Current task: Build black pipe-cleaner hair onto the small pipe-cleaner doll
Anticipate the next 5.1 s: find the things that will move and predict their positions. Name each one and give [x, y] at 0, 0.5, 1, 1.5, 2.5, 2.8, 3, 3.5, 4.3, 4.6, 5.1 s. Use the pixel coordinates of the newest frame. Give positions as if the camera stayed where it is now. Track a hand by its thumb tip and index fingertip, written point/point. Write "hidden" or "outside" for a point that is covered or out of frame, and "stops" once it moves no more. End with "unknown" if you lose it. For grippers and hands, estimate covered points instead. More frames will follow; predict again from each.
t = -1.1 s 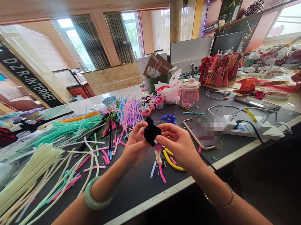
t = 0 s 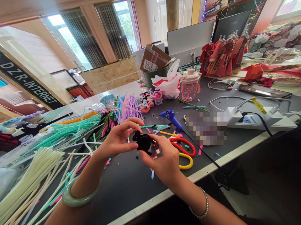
small pipe-cleaner doll with black hair: [145, 144] [146, 145] [145, 146] [145, 146] [147, 146] [148, 146] [147, 145] [148, 144] [150, 141] [149, 141] [139, 139]
left hand: [140, 146]/[141, 136] [138, 138]/[138, 132] [139, 138]/[136, 137] [140, 138]/[137, 140] [142, 139]/[139, 139] [143, 139]/[140, 138] [143, 137]/[138, 138] [136, 126]/[134, 131] [138, 130]/[130, 125] [141, 144]/[134, 130] [145, 142]/[145, 131]
right hand: [143, 148]/[146, 137] [143, 148]/[146, 137] [141, 148]/[145, 138] [141, 149]/[144, 137] [143, 148]/[146, 136] [145, 147]/[148, 137] [144, 147]/[148, 137] [145, 147]/[149, 136] [147, 145]/[152, 135] [145, 145]/[152, 135] [151, 147]/[154, 135]

